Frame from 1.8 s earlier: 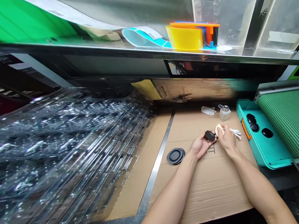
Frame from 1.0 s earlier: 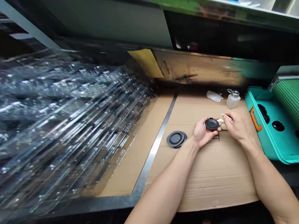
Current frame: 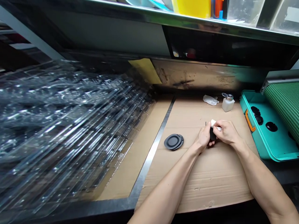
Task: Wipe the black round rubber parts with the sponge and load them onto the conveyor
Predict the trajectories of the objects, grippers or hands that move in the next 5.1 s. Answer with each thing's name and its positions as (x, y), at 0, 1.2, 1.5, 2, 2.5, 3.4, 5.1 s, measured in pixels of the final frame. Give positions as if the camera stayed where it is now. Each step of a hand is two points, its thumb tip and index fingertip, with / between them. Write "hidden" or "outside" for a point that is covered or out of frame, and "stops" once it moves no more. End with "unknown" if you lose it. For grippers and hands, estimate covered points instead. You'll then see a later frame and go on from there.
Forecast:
black round rubber part: (212, 134) (209, 130) (201, 126) (203, 124) (214, 128) (168, 137) hidden
small white cloth: (218, 128) (219, 128) (229, 118) (228, 119) (228, 120) hidden (229, 130)
left hand: (211, 121)/(216, 132) (204, 119)/(214, 127) (198, 120)/(210, 119) (198, 114)/(209, 112) (222, 133)/(210, 112) (169, 123)/(164, 130) (206, 191)/(208, 193)
right hand: (216, 128)/(215, 131) (218, 125)/(217, 128) (229, 118)/(229, 120) (228, 119)/(228, 121) (228, 119)/(228, 119) (213, 127)/(213, 123) outside

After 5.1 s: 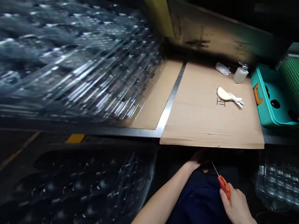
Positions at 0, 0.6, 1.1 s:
orange-handled knife: (223, 182) (221, 173) (216, 177)
left hand: (208, 146)/(208, 149) (212, 158)/(211, 149) (203, 146)/(205, 148)
right hand: (223, 189)/(223, 194) (221, 178)/(222, 182) (217, 183)/(218, 186)

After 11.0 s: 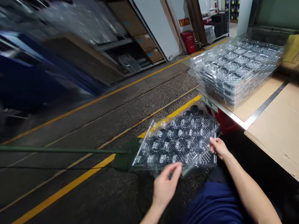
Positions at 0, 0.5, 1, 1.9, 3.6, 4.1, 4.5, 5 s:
left hand: (180, 169)/(179, 165) (148, 152)/(145, 155) (152, 160)/(152, 164) (154, 163)/(153, 166) (288, 151)/(291, 142) unknown
right hand: (210, 138)/(211, 141) (217, 142)/(217, 140) (216, 123)/(218, 121) (217, 123)/(218, 122) outside unknown

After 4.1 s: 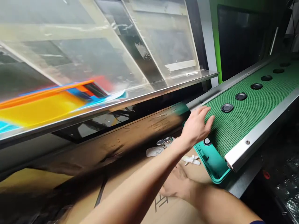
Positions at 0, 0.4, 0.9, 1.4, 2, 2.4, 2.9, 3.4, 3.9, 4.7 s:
cream half-round sponge: (156, 180) (147, 186) (131, 195) (118, 197) (126, 195) (127, 202) (126, 198) (130, 196) (127, 200) (143, 181)
black round rubber part: (227, 108) (218, 117) (138, 199) (132, 195) (141, 189) (142, 190) (142, 196) (144, 197) (141, 199) (129, 202)
left hand: (216, 120)/(212, 114) (216, 118)/(215, 112) (144, 185)/(147, 181) (132, 186)/(137, 179) (135, 183)/(141, 179) (135, 185)/(145, 177) (139, 184)/(148, 180) (140, 184)/(148, 181) (139, 184)/(147, 181) (142, 198)/(115, 188)

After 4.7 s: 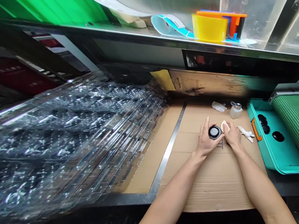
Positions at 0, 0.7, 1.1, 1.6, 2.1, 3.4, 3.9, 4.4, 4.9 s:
cream half-round sponge: (225, 126) (216, 125) (211, 131) (229, 126) (226, 135) (226, 135) hidden hidden hidden
small white cloth: (246, 134) (246, 134) (246, 134) (246, 134) (246, 134) (239, 104) (217, 127) (218, 130) (219, 131)
black round rubber part: (214, 132) (213, 127) (209, 135) (209, 129) (208, 130) (218, 134) (215, 134) (218, 138) (218, 138)
left hand: (222, 136)/(209, 118) (211, 124)/(213, 121) (209, 123)/(215, 126) (205, 125)/(215, 125) (206, 125)/(212, 123) (216, 125)/(223, 129) (213, 124)/(220, 132) (217, 127)/(222, 138) (217, 127)/(222, 140)
right hand: (225, 125)/(227, 123) (221, 125)/(222, 121) (216, 128)/(216, 123) (226, 125)/(226, 122) (234, 126)/(234, 127) (241, 104)/(241, 105) (218, 129)/(216, 129) (220, 132)/(219, 134) (220, 133)/(220, 135)

